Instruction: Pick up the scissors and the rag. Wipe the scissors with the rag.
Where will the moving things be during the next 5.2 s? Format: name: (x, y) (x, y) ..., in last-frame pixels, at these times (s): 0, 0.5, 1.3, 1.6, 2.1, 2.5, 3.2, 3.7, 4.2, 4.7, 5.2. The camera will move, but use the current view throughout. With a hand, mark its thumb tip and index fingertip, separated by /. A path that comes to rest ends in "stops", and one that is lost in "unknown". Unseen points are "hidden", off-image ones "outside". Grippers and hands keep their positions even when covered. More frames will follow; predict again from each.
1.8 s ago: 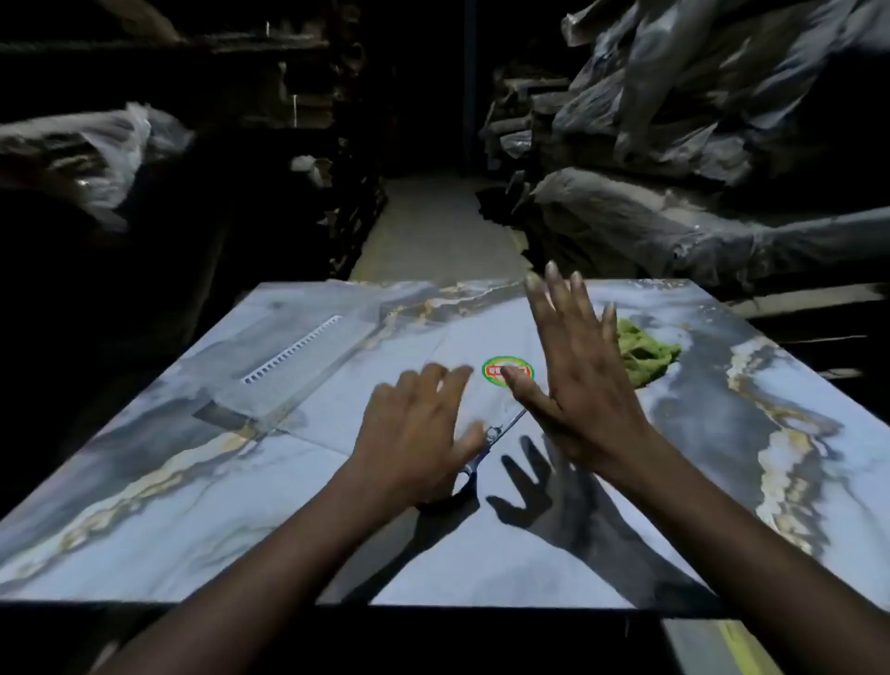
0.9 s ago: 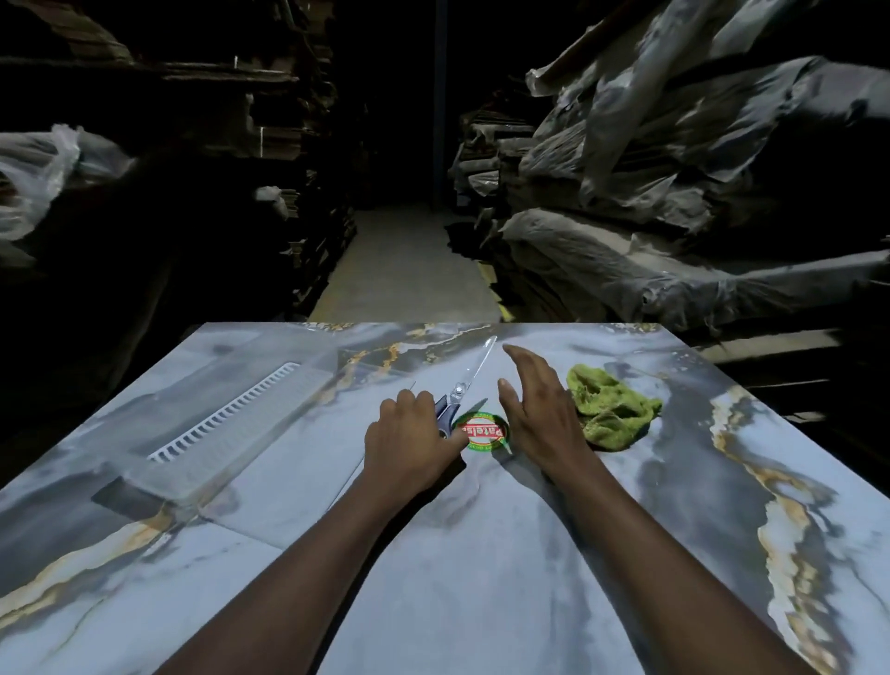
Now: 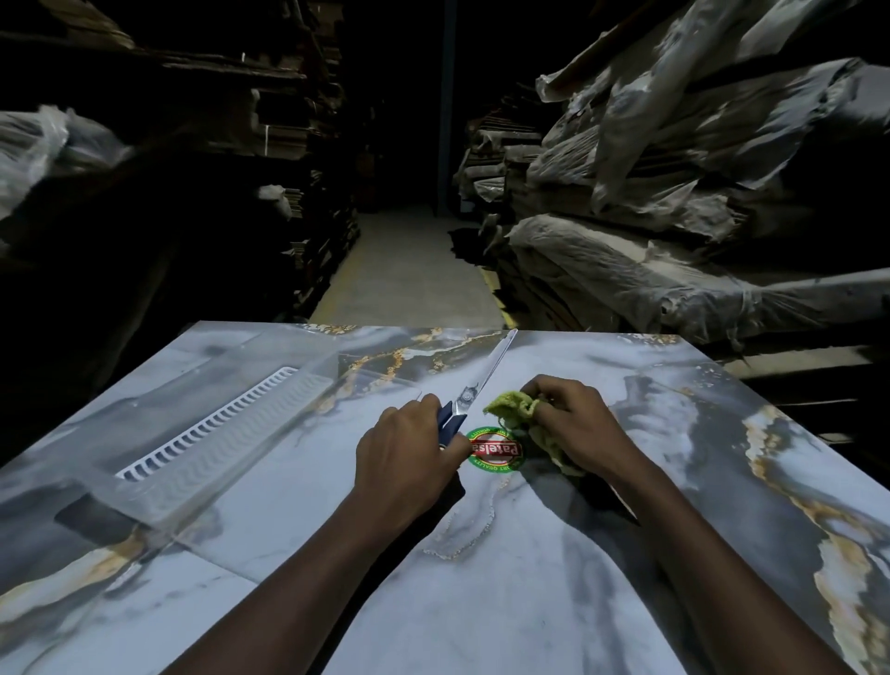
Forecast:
blue-handled scissors: (467, 397) (466, 403) (457, 428) (456, 401) (470, 429) (472, 432) (471, 414) (473, 443) (459, 442) (466, 447) (481, 442)
green rag: (531, 422) (529, 450) (485, 413) (480, 400) (494, 407) (495, 410) (536, 427) (515, 411) (491, 410) (489, 432) (564, 403)
left hand: (458, 426)/(435, 429) (475, 422)/(441, 435) (455, 436)/(440, 431) (466, 407)/(436, 429) (480, 431)/(450, 442) (485, 434)/(448, 444) (476, 429)/(440, 438) (477, 447)/(454, 444) (469, 447)/(442, 451) (467, 455)/(442, 456) (466, 461)/(441, 462)
right hand: (537, 408)/(518, 408) (534, 414)/(517, 418) (456, 432)/(475, 401) (469, 456)/(470, 368) (513, 422)/(485, 391) (520, 427)/(499, 405) (542, 416)/(532, 419) (521, 407)/(532, 379) (479, 431)/(467, 423) (477, 427)/(499, 424) (564, 381)/(579, 396)

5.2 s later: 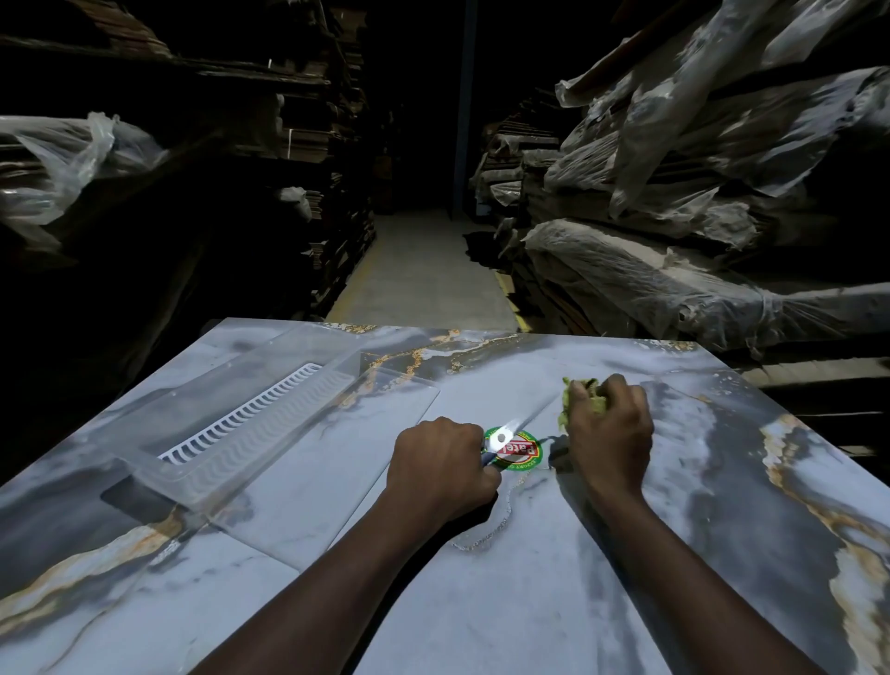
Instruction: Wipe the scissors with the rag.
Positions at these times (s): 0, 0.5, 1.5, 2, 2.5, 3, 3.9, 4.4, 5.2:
blue-handled scissors: (499, 440) (493, 423) (485, 432) (489, 381) (453, 389) (464, 401) (474, 409) stops
green rag: (581, 404) (585, 397) (548, 433) (526, 453) (527, 439) (529, 424) (499, 468) (499, 440) (541, 488)
left hand: (484, 458)/(460, 457) (496, 440)/(457, 442) (480, 411)/(472, 438) (446, 390)/(483, 384) (468, 411)/(458, 388) (466, 410)/(471, 407) (464, 424)/(457, 416) (464, 438)/(460, 415) (454, 439)/(454, 414)
right hand: (581, 383)/(596, 398) (583, 384)/(597, 400) (505, 436)/(528, 445) (507, 421)/(528, 430) (464, 445)/(470, 430) (524, 426)/(524, 404) (485, 477)/(506, 458) (482, 438)/(494, 440) (529, 473)/(521, 470)

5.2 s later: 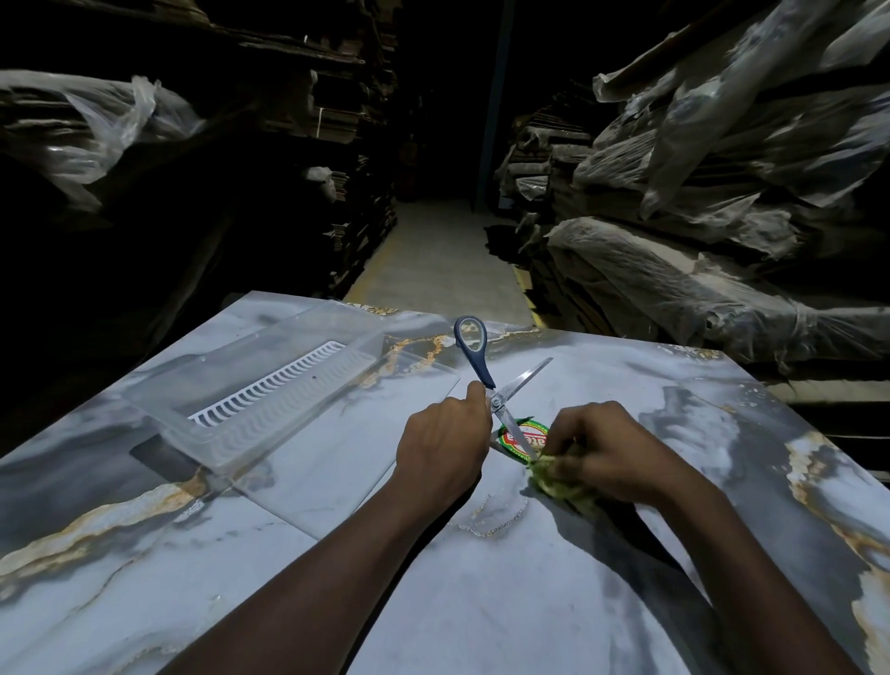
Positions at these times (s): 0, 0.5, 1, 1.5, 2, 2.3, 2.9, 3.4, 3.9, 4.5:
blue-handled scissors: (495, 398) (495, 400) (495, 398) (481, 386) (494, 388) (491, 389) (490, 385) (500, 388) (484, 390) (498, 389)
green rag: (560, 482) (536, 448) (519, 431) (578, 406) (589, 429) (575, 436) (565, 433) (531, 433) (515, 449) (525, 447)
left hand: (474, 426)/(476, 402) (472, 424)/(475, 400) (475, 430)/(479, 398) (467, 394)/(465, 387) (485, 385)/(476, 388) (481, 386)/(472, 391) (480, 383)/(471, 387) (481, 403)/(479, 396) (464, 414)/(465, 401) (476, 414)/(478, 394)
right hand: (549, 467)/(542, 462) (533, 429)/(542, 436) (518, 422)/(530, 426) (595, 385)/(598, 380) (609, 410)/(595, 379) (567, 434)/(586, 424) (598, 405)/(602, 402) (528, 419)/(548, 422) (510, 440)/(489, 409) (523, 424)/(505, 403)

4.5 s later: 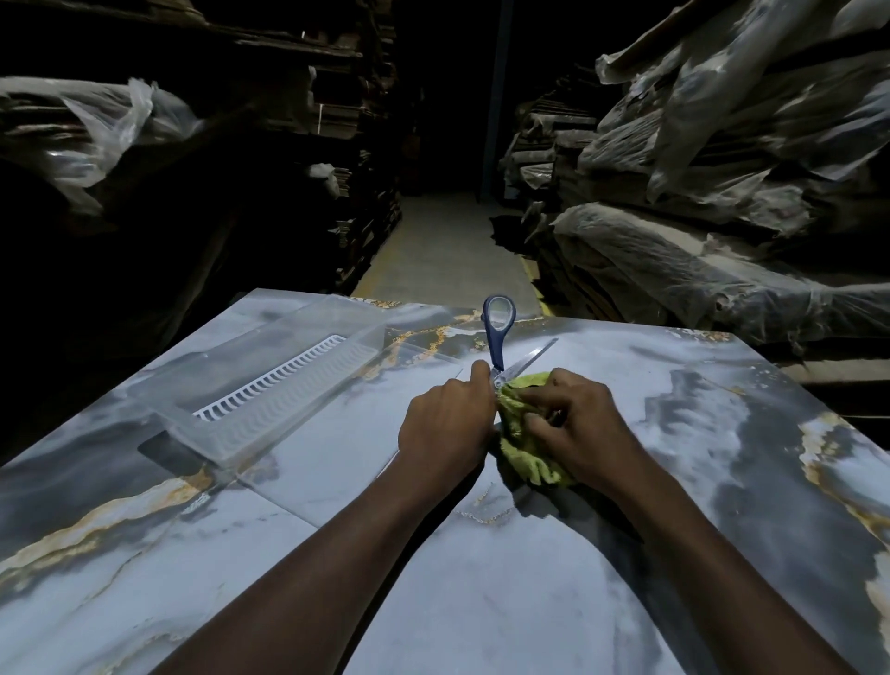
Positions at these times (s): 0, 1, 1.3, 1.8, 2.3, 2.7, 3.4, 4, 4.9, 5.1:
blue-handled scissors: (499, 377) (492, 377) (495, 386) (497, 386) (496, 387) (500, 389) (506, 375) (516, 371) stops
green rag: (527, 434) (526, 436) (531, 438) (544, 448) (543, 452) (559, 460) (547, 451) (542, 435) (562, 462) (542, 429)
left hand: (478, 403)/(479, 383) (482, 404)/(481, 386) (482, 408)/(478, 396) (506, 438)/(486, 349) (525, 437)/(478, 330) (521, 438)/(483, 338) (517, 428)/(502, 321) (522, 429)/(513, 318) (531, 433)/(516, 319) (529, 432)/(515, 317)
right hand: (525, 411)/(506, 391) (513, 437)/(509, 404) (529, 434)/(514, 404) (531, 440)/(523, 425) (527, 432)/(505, 405) (541, 448)/(519, 432) (528, 431)/(516, 421) (534, 424)/(511, 410) (533, 443)/(522, 432) (538, 405)/(517, 379)

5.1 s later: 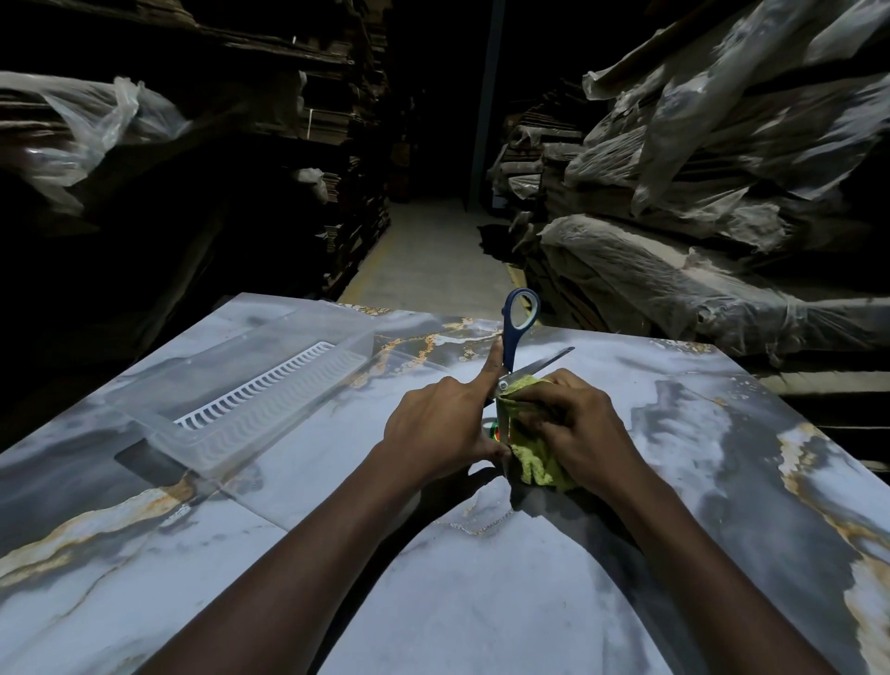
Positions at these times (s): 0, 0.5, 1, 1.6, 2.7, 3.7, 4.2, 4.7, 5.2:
blue-handled scissors: (505, 379) (500, 382) (502, 381) (498, 376) (481, 387) (488, 385) (487, 392) (486, 395) (497, 384)
green rag: (531, 438) (533, 457) (545, 459) (550, 478) (548, 476) (520, 433) (545, 419) (532, 422) (518, 433)
left hand: (518, 442)/(504, 326) (505, 428)/(500, 324) (520, 441)/(503, 327) (494, 391)/(494, 319) (484, 398)/(473, 334) (497, 423)/(476, 336) (516, 428)/(480, 335) (505, 430)/(490, 337) (503, 423)/(500, 332)
right hand: (527, 414)/(507, 389) (518, 426)/(496, 418) (517, 432)/(503, 418) (518, 458)/(502, 454) (515, 441)/(502, 430) (508, 421)/(490, 404) (536, 402)/(535, 355) (526, 411)/(510, 376) (512, 422)/(497, 400)

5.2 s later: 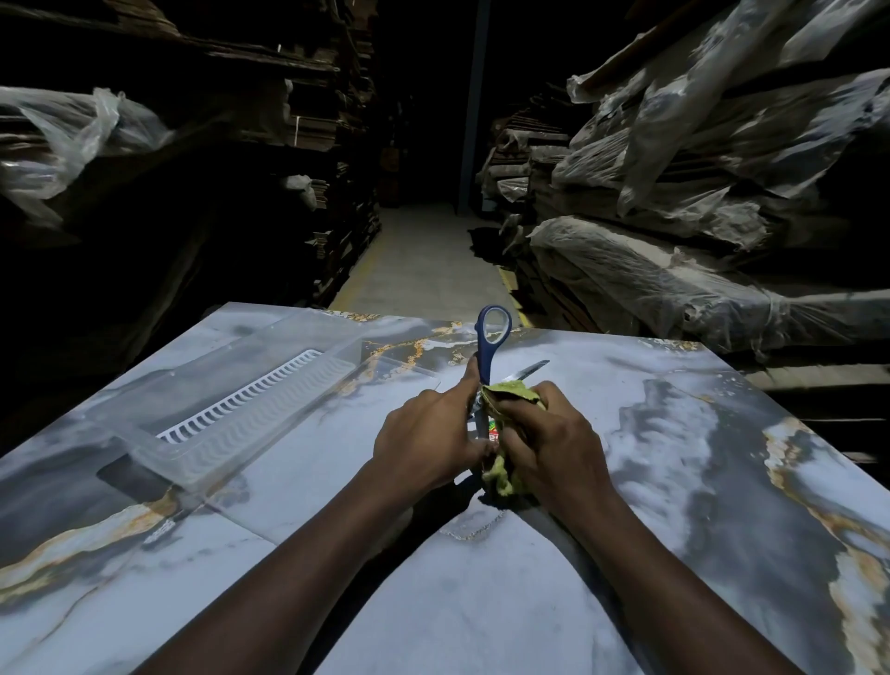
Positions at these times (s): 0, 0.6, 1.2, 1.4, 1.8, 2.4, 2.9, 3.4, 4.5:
green rag: (506, 437) (509, 420) (512, 412) (503, 433) (508, 422) (503, 428) (498, 419) (501, 429) (514, 412)
left hand: (491, 427)/(486, 336) (486, 416)/(481, 350) (485, 419)/(480, 357) (489, 421)/(483, 355) (487, 421)/(482, 355) (488, 423)/(481, 353) (483, 415)/(477, 355) stops
right hand: (500, 426)/(485, 404) (513, 408)/(503, 391) (513, 415)/(510, 404) (502, 429)/(500, 423) (506, 423)/(509, 422) (507, 430)/(500, 421) (507, 413)/(497, 397) (501, 428)/(504, 426) (513, 409)/(512, 403)

